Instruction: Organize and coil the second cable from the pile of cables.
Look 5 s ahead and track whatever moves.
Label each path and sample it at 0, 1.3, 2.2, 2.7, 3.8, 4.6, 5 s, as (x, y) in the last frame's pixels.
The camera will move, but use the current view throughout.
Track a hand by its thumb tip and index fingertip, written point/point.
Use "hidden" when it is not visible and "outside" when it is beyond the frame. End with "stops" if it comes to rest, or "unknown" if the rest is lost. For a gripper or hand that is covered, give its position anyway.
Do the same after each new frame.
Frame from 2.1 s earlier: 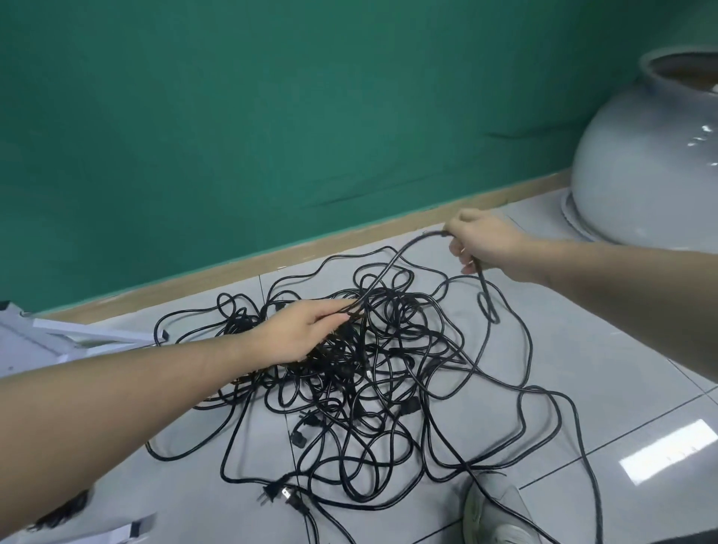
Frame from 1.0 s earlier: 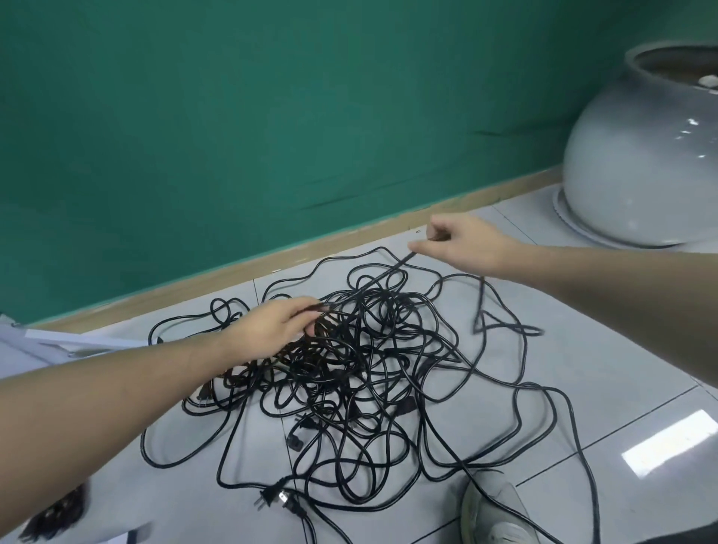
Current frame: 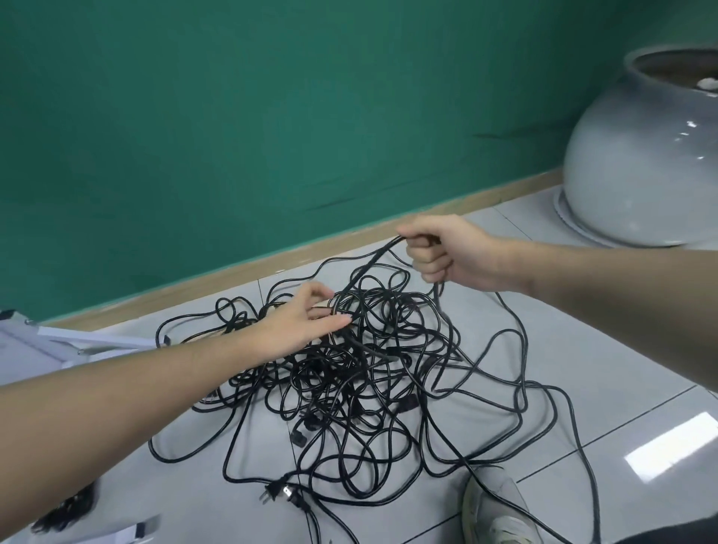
black power cable: (379, 254) (396, 267) (271, 248) (228, 323) (162, 245) (205, 267) (265, 304)
left hand: (355, 316)/(343, 300) (319, 301)/(317, 305) (272, 352)/(286, 367) (207, 311)/(251, 275) (158, 308)/(180, 336) (241, 326)/(265, 309) (252, 307)/(308, 356)
right hand: (398, 231)/(431, 237) (427, 237)/(421, 254) (318, 249)/(359, 259) (234, 343)/(259, 342) (157, 182)/(207, 221) (245, 175)/(211, 210) (253, 193)/(253, 240)

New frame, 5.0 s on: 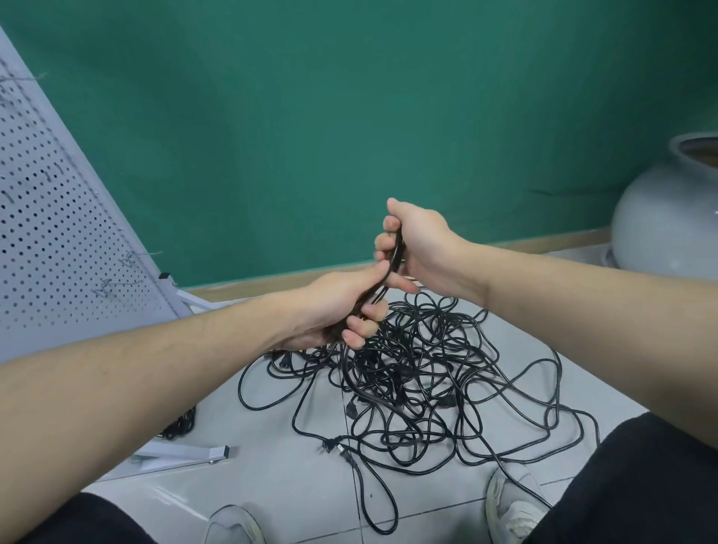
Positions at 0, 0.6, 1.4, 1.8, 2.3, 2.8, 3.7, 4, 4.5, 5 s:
black power cable: (393, 264) (339, 224) (344, 246) (355, 249) (366, 247) (367, 244) (389, 258) (386, 258) (350, 232) (312, 254)
left hand: (388, 262)/(414, 295) (328, 215)/(341, 241) (376, 241)/(355, 264) (366, 270)/(357, 271) (364, 256)/(363, 283) (373, 246)/(365, 282) (406, 276)/(418, 304) (407, 277)/(421, 297) (363, 235)/(382, 245) (327, 246)/(341, 265)
right hand: (392, 205)/(394, 228) (349, 321)/(348, 334) (373, 264)/(420, 265) (393, 240)/(398, 247) (410, 213)/(406, 229) (425, 192)/(416, 213) (415, 190)/(428, 211) (420, 187)/(421, 216) (386, 334)/(395, 340) (397, 274)/(404, 286)

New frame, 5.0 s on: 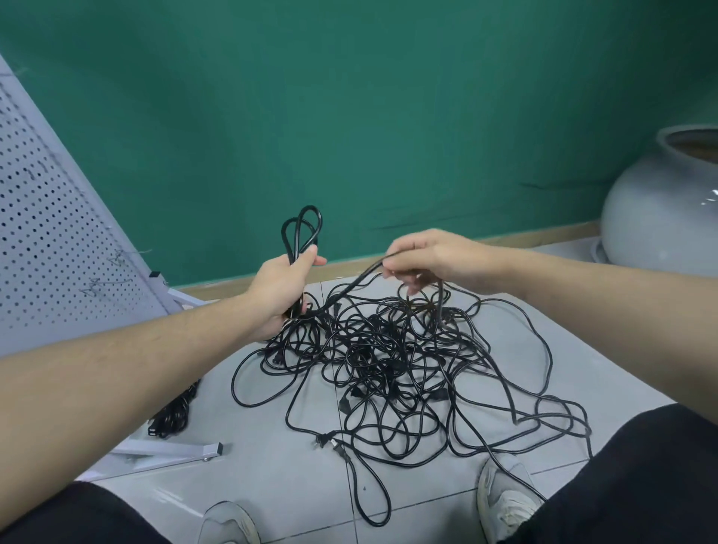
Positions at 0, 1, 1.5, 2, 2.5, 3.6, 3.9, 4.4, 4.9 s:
black power cable: (298, 249) (367, 253) (364, 246) (377, 246) (309, 207) (352, 246) (365, 250) (370, 254) (335, 224)
left hand: (314, 241)/(328, 260) (375, 266)/(377, 290) (393, 255)/(383, 280) (400, 246)/(409, 281) (320, 198)/(342, 222) (350, 275)/(371, 280) (367, 283)/(386, 287) (372, 293)/(397, 297) (347, 254)/(358, 250)
right hand: (383, 268)/(390, 280) (386, 206)/(407, 211) (392, 183)/(405, 210) (398, 172)/(413, 207) (361, 292)/(379, 310) (386, 208)/(378, 216) (389, 195)/(401, 185) (390, 181)/(404, 203) (374, 233)/(356, 271)

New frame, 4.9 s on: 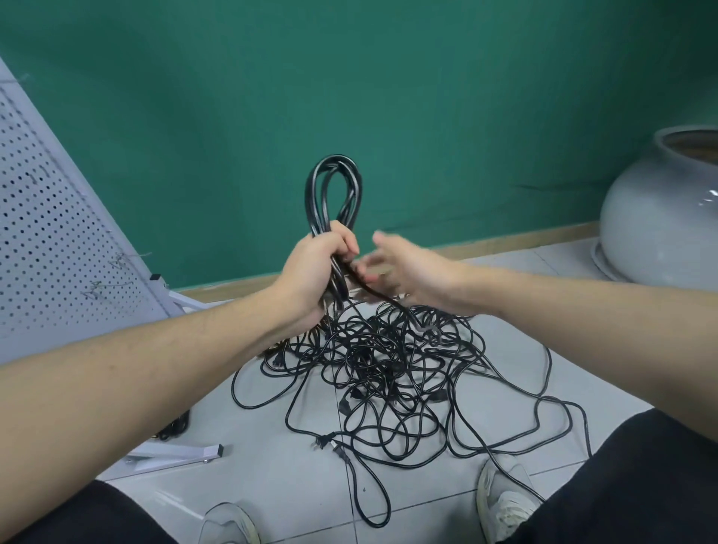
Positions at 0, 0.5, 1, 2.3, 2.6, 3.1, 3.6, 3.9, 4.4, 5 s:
black power cable: (332, 227) (294, 233) (339, 249) (357, 246) (333, 234) (300, 219) (324, 251) (354, 269) (364, 260) (370, 254)
left hand: (344, 256)/(354, 253) (302, 257)/(328, 247) (371, 248)/(370, 273) (365, 285)/(383, 278) (349, 256)/(367, 244) (317, 239)/(342, 227) (346, 233)/(355, 282) (371, 298)/(368, 300) (356, 299)/(385, 308) (373, 301)/(406, 302)
right hand: (371, 236)/(354, 272) (382, 323)/(394, 326) (366, 243)/(422, 246) (391, 221)/(367, 252) (374, 296)/(358, 315) (378, 329)/(398, 327) (366, 264)/(403, 273) (377, 249)/(415, 256) (390, 215)/(400, 221) (376, 189)/(387, 179)

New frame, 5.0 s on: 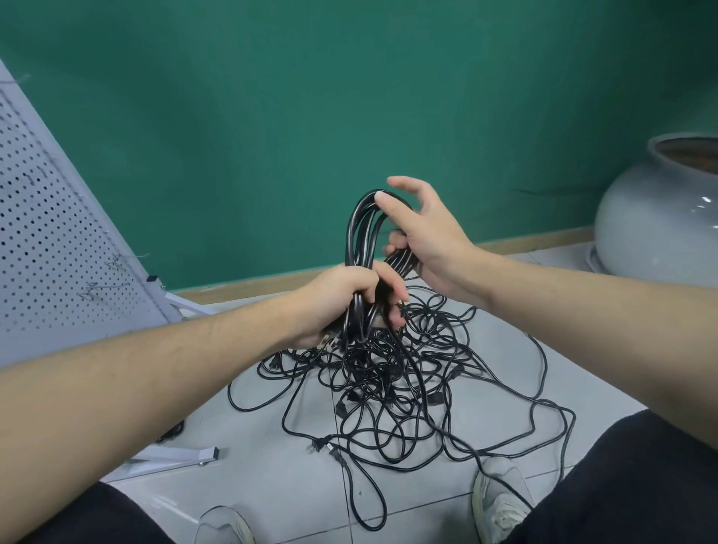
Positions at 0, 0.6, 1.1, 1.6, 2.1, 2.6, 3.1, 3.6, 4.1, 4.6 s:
black power cable: (368, 258) (308, 222) (298, 243) (356, 261) (368, 256) (356, 243) (309, 225) (326, 252) (367, 262) (369, 259)
left hand: (371, 304)/(404, 305) (325, 246)/(349, 231) (331, 231)/(336, 272) (375, 286)/(386, 301) (387, 297)/(394, 305) (371, 273)/(392, 279) (342, 226)/(349, 224) (357, 248)/(349, 276) (380, 289)/(384, 303) (390, 301)/(402, 311)
right hand: (375, 194)/(385, 183) (366, 318)/(391, 325) (391, 258)/(392, 265) (370, 218)/(388, 226) (373, 199)/(380, 204) (394, 211)/(364, 252) (383, 338)/(397, 351) (382, 266)/(429, 266) (379, 225)/(392, 224) (378, 208)/(393, 196)

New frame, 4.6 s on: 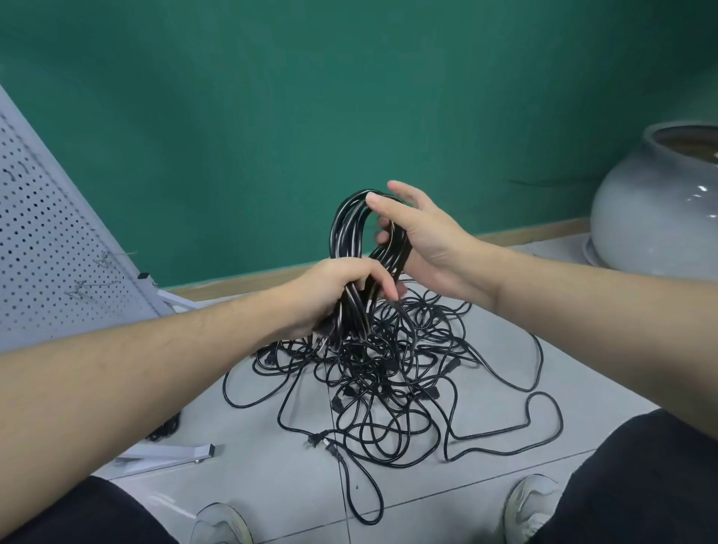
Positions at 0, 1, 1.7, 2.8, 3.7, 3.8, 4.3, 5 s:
black power cable: (359, 254) (298, 233) (355, 258) (346, 234) (309, 239) (318, 247) (371, 270) (368, 259)
left hand: (379, 296)/(393, 306) (329, 233)/(323, 246) (370, 286)/(369, 307) (386, 246)/(387, 250) (341, 252)/(347, 257) (350, 261)/(352, 270) (405, 299)/(394, 318) (386, 281)/(421, 284)
right hand: (368, 200)/(384, 188) (391, 315)/(422, 312) (386, 230)/(389, 240) (389, 259)/(368, 275) (404, 301)/(443, 294) (396, 281)/(433, 284) (383, 251)/(437, 248) (399, 213)/(399, 183)

